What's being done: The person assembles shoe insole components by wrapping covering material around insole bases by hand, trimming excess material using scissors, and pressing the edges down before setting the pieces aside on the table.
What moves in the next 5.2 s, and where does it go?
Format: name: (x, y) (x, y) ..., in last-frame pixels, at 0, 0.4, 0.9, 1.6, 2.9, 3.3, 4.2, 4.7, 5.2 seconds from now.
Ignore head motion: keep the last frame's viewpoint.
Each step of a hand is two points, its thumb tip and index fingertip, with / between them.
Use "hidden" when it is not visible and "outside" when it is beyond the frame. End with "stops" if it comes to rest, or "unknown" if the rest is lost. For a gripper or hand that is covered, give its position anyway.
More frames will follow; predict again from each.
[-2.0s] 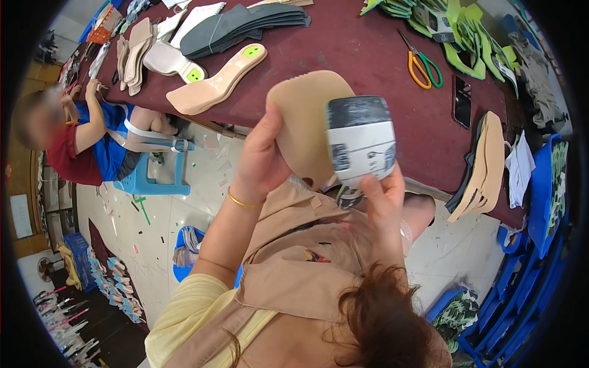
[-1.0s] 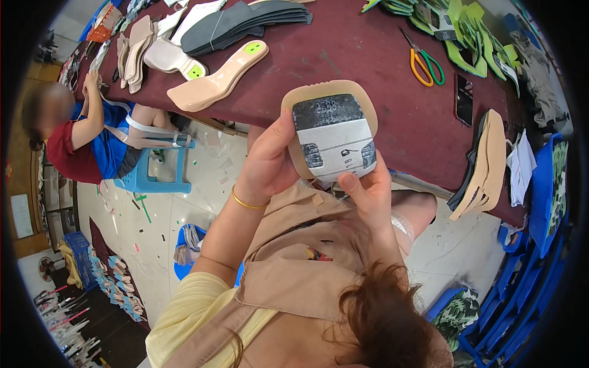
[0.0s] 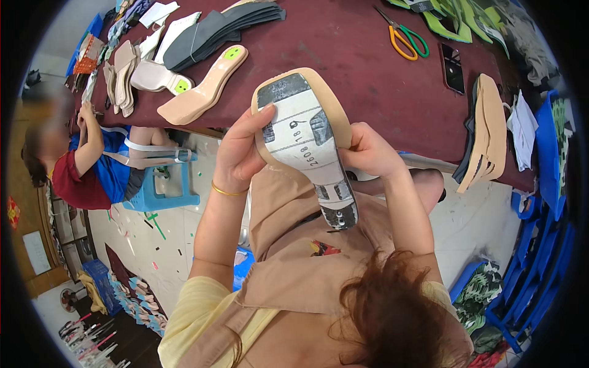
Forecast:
white and black insole base: (311, 150) (305, 156) (306, 152) (308, 141) (323, 129) (324, 131) (324, 133) (303, 107) (319, 98)
beige covering material: (335, 129) (329, 134) (332, 136) (332, 131) (349, 117) (350, 120) (319, 148) (313, 103) (322, 92)
right hand: (329, 150)/(320, 145) (328, 163)/(314, 165) (326, 164)/(311, 156) (337, 140)/(326, 141) (335, 136)/(326, 124) (334, 132)/(329, 121) (377, 166)/(361, 150) (337, 144)/(335, 115) (348, 92)/(351, 88)

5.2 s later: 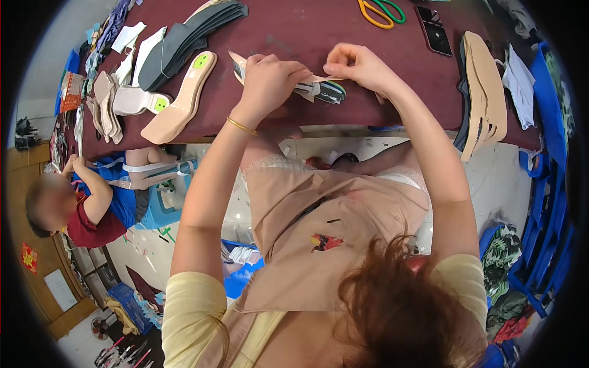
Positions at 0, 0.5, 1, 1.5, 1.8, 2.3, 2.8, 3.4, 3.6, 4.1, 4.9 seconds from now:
white and black insole base: (296, 87) (300, 89) (292, 91) (259, 126) (273, 143) (280, 138) (270, 152) (250, 185) (260, 186) (262, 148) (273, 174)
beige covering material: (299, 80) (300, 81) (313, 85) (289, 93) (285, 147) (291, 141) (277, 151) (254, 181) (262, 181) (279, 147) (273, 174)
green and orange scissors: (377, 9) (377, 9) (377, 9) (377, 9) (377, 9) (377, 9) (384, 5) (312, 117) (320, 118) (338, 10) (338, 10)
left hand: (304, 72)/(302, 71) (315, 78)/(306, 75) (313, 106)/(305, 87) (290, 123)/(267, 116) (292, 121)/(287, 118) (283, 106)/(287, 105) (252, 100)/(275, 103) (243, 97)/(265, 107) (250, 105)/(272, 111) (214, 114)/(246, 102) (240, 109)/(275, 107)
right hand: (326, 75)/(329, 70) (330, 84)/(339, 83) (349, 83)/(354, 73) (358, 100)/(360, 102) (312, 118)/(314, 120) (298, 104)/(299, 108) (381, 12)/(382, 2) (313, 146)/(305, 95) (318, 122)/(313, 88) (265, 123)/(280, 128) (252, 120)/(272, 120)

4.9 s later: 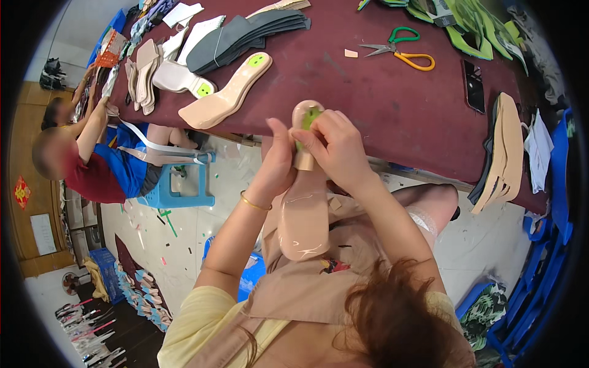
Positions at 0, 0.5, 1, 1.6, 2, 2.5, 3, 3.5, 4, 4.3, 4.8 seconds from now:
white and black insole base: (305, 189) (301, 198) (294, 218) (314, 194) (302, 201) (325, 153) (299, 86) (301, 114) (301, 115) (296, 116) (207, 89)
beige covering material: (305, 189) (301, 198) (294, 218) (314, 194) (302, 201) (335, 158) (299, 86) (291, 116) (291, 118) (287, 118) (203, 94)
green and orange scissors: (399, 50) (399, 50) (399, 50) (399, 50) (399, 50) (399, 50) (399, 50) (394, 37) (370, 54) (384, 57) (405, 54)
left hand: (288, 119)/(320, 125) (317, 140)/(330, 151) (327, 158)/(342, 179) (326, 163)/(324, 151) (323, 149)/(349, 180) (304, 123)/(337, 135) (307, 86)/(308, 93) (338, 118)/(332, 93) (338, 119)/(333, 94) (337, 120)/(332, 93) (248, 77)/(232, 59)
right hand: (300, 133)/(317, 138) (326, 128)/(328, 129) (333, 156)/(341, 152) (352, 96)/(333, 106) (361, 89)/(328, 93) (336, 115)/(316, 112) (363, 84)/(367, 50) (395, 40)/(398, 48) (382, 49)/(371, 69) (401, 59)/(381, 77) (400, 68)/(414, 54)

